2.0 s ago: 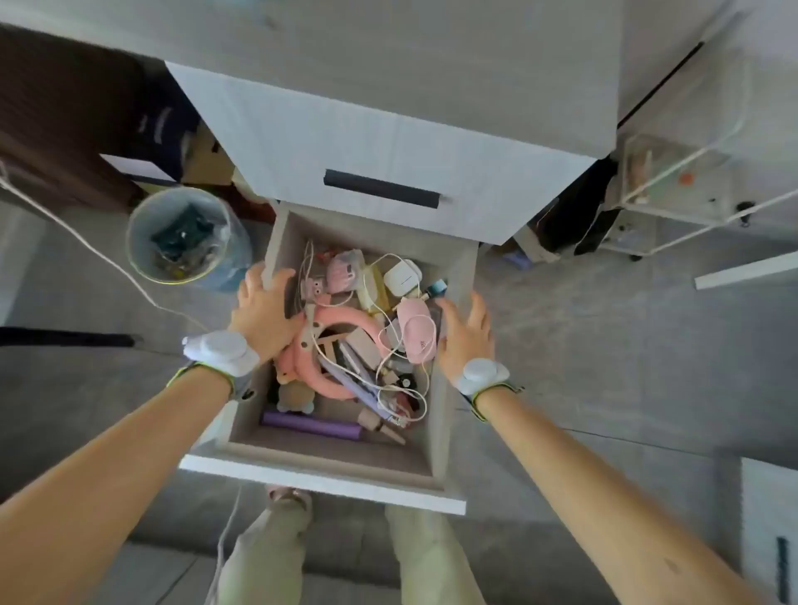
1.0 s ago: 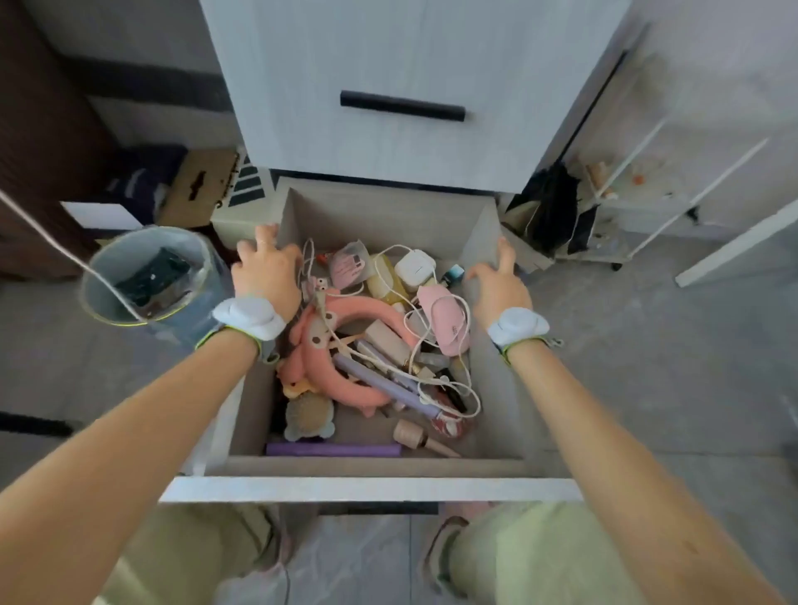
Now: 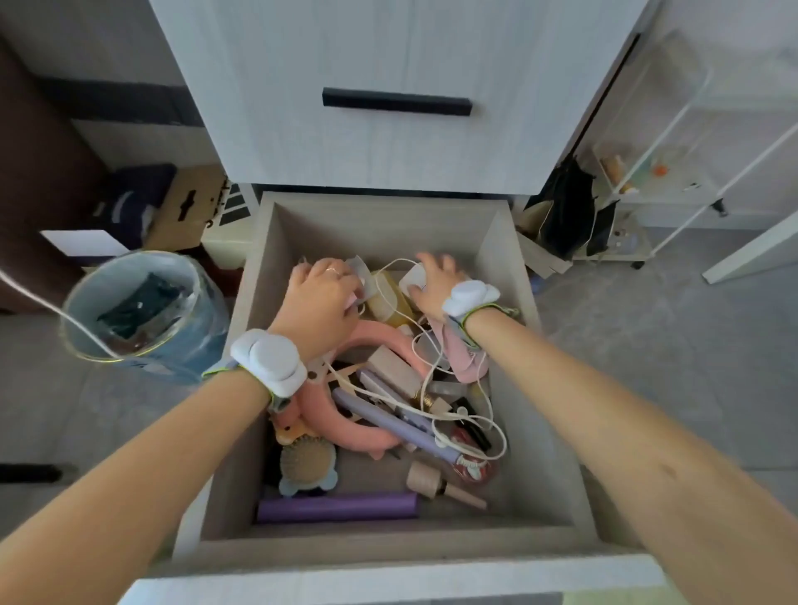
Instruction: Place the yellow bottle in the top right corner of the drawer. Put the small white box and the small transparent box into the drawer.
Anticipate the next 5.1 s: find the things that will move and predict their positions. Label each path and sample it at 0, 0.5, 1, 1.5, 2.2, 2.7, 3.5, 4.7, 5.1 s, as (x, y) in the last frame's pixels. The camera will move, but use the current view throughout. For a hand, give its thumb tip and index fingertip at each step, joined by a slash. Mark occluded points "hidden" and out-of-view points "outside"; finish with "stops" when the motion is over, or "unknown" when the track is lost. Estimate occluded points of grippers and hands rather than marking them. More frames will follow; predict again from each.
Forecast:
yellow bottle with white cap: (389, 301) (395, 324) (390, 310) (414, 257) (460, 269) (468, 264) stops
pale pink perfume bottle with gold top: (397, 373) (397, 373) (397, 373) (397, 373) (397, 373) (397, 373) (397, 373) (397, 400) (397, 398)
small white box: (413, 279) (422, 295) (426, 330) (426, 330) (426, 330) (426, 330) (445, 328) (409, 334) (409, 334)
pink power bank with white cable: (464, 353) (464, 353) (474, 430) (479, 415) stops
left hand: (350, 306)/(357, 289) (407, 349)/(411, 297) (384, 326)/(390, 285) (430, 274)/(406, 239) (462, 284)/(447, 246) (465, 281)/(446, 251) (447, 334)/(449, 303) (380, 390)/(398, 374) (378, 397)/(412, 388)
right hand: (411, 287)/(418, 256) (405, 304)/(441, 285) (416, 367)/(431, 349) (490, 281)/(479, 252) (523, 284)/(509, 237) (519, 281)/(506, 237) (516, 271)/(500, 240) (404, 414)/(413, 384) (426, 386)/(420, 389)

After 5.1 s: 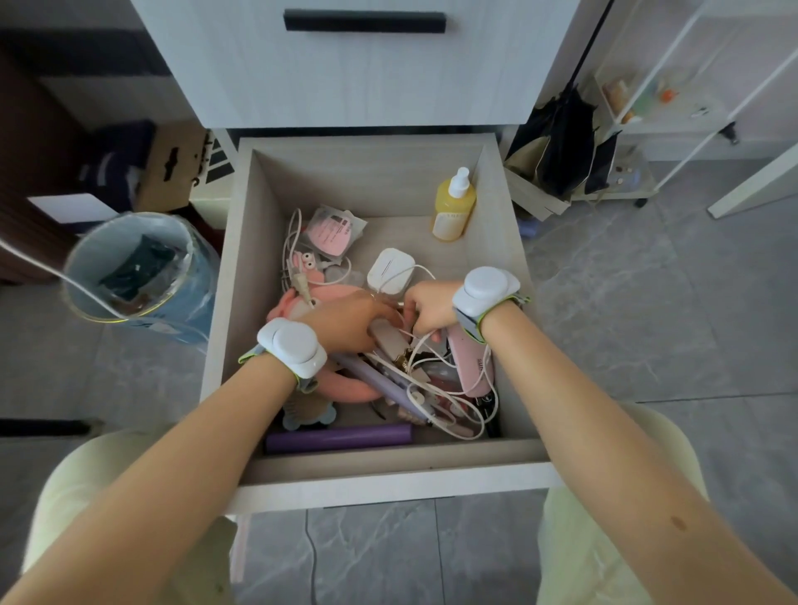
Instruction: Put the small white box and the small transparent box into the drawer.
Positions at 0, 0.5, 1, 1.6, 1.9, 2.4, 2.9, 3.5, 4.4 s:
pale pink perfume bottle with gold top: (389, 339) (387, 334) (387, 341) (364, 279) (354, 248) (355, 243) (355, 246) (360, 245) (472, 218)
left hand: (370, 338)/(403, 329) (385, 350)/(392, 316) (375, 349)/(395, 330) (365, 293)/(361, 267) (361, 271)/(348, 233) (361, 273)/(352, 228) (361, 278)/(356, 233) (364, 279)/(362, 239) (471, 243)/(460, 209)
right hand: (416, 326)/(412, 329) (412, 336)/(412, 319) (411, 333)/(408, 320) (422, 274)/(407, 268) (427, 219)/(428, 251) (385, 235)/(383, 222) (386, 241)/(384, 234) (389, 249)/(385, 232) (500, 218)/(486, 183)

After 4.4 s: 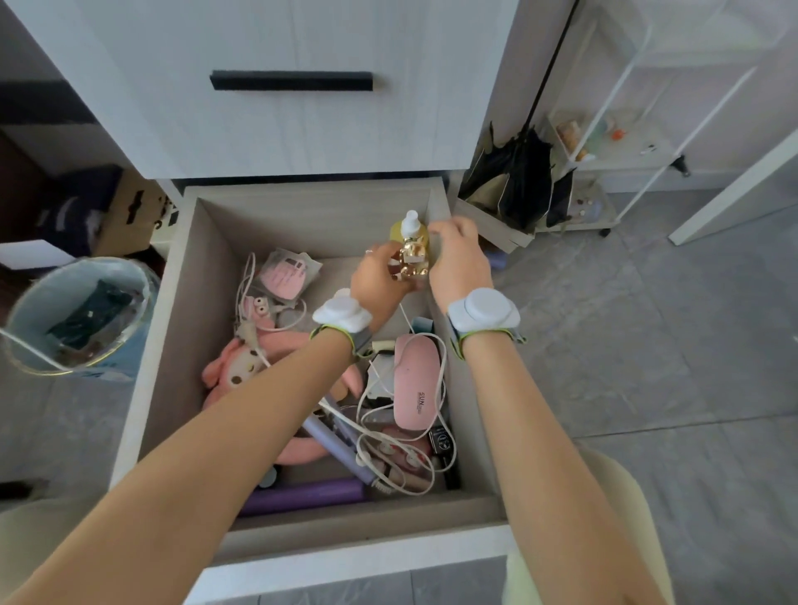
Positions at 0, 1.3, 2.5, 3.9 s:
pale pink perfume bottle with gold top: (410, 264) (420, 259) (397, 283) (397, 283)
pink power bank with white cable: (416, 382) (416, 382) (416, 382) (299, 426)
left hand: (422, 284)/(410, 250) (417, 270)/(388, 247) (379, 364)/(366, 373) (317, 338)/(313, 362)
right hand: (445, 260)/(430, 226) (437, 254)/(454, 191) (395, 287)/(384, 271) (304, 410)/(308, 406)

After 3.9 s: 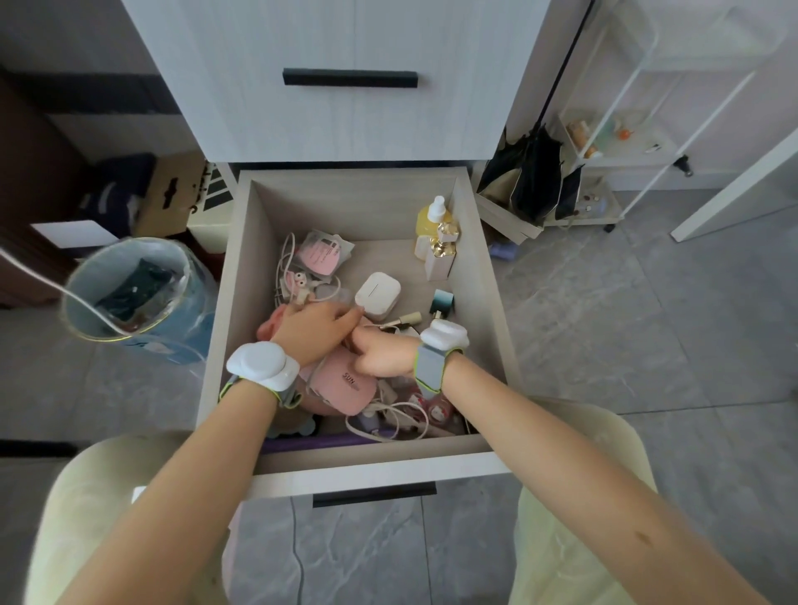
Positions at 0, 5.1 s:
pink power bank with white cable: (342, 380) (379, 377)
left hand: (360, 304)/(354, 326) (344, 313)/(360, 302)
right hand: (348, 365)/(351, 362) (426, 360)/(411, 351)

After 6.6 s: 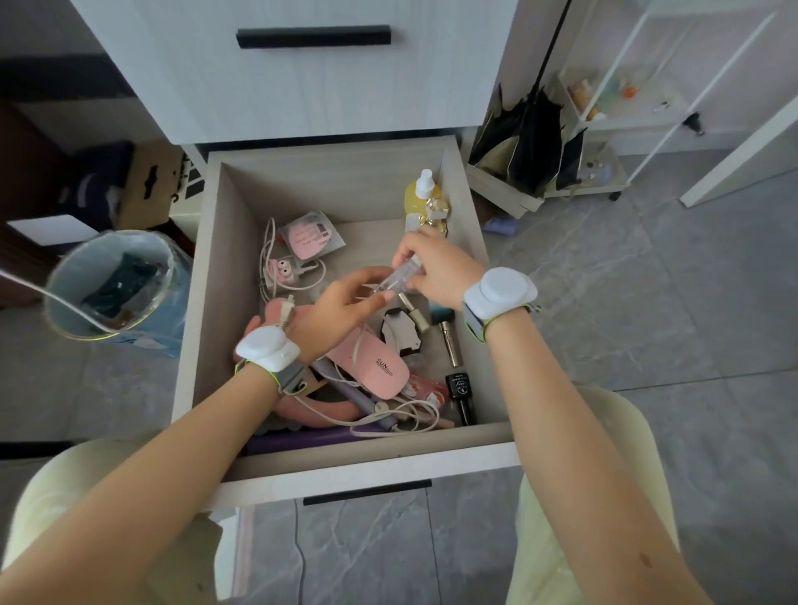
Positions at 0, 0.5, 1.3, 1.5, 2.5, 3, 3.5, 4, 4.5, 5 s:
transparent contact lens box: (399, 277) (428, 268) (428, 261) (429, 260) (420, 259) stops
small frosted translucent box: hidden (327, 295) (327, 295) (327, 295) (327, 295) (327, 295) (327, 295) (326, 297) (374, 274) (376, 292)
black-edged white compact: (400, 332) (400, 332) (400, 332) (400, 332) (401, 332) (387, 313) (303, 328) (310, 340) stops
left hand: (389, 293)/(395, 274) (419, 284)/(424, 249) (421, 282)/(414, 246) (427, 286)/(411, 243) (403, 334)/(388, 310) (383, 311)/(372, 294) (298, 310)/(314, 305) (319, 307)/(311, 313) (348, 281)/(339, 264) (362, 285)/(371, 276)
right hand: (408, 281)/(395, 265) (487, 236)/(463, 191) (473, 239)/(463, 183) (474, 239)/(462, 185) (465, 242)/(439, 186) (433, 258)/(397, 246) (379, 301)/(364, 290) (323, 296)/(330, 294) (371, 277)/(357, 262) (370, 304)/(381, 271)

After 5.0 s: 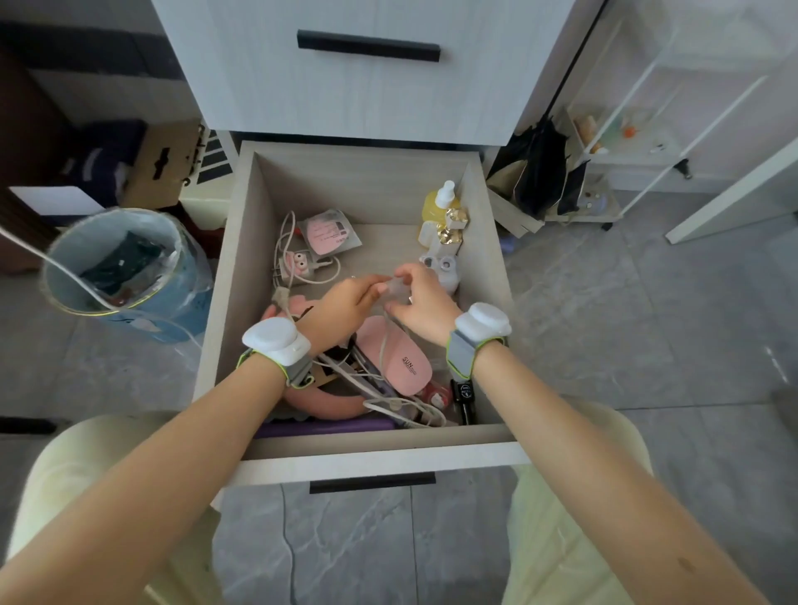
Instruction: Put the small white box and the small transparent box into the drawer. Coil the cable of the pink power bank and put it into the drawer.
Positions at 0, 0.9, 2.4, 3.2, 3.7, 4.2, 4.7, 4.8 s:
small frosted translucent box: (394, 292) (381, 287) (403, 288) (446, 313) stops
left hand: (383, 284)/(390, 277) (374, 284)/(376, 278) (411, 304)/(410, 271) (446, 309)/(433, 309) (440, 330)/(438, 319) (438, 349)/(444, 312) (439, 347)/(440, 311) (436, 340)/(440, 310)
right hand: (387, 303)/(399, 273) (419, 332)/(440, 306) (455, 260)/(418, 251) (494, 258)/(456, 238) stops

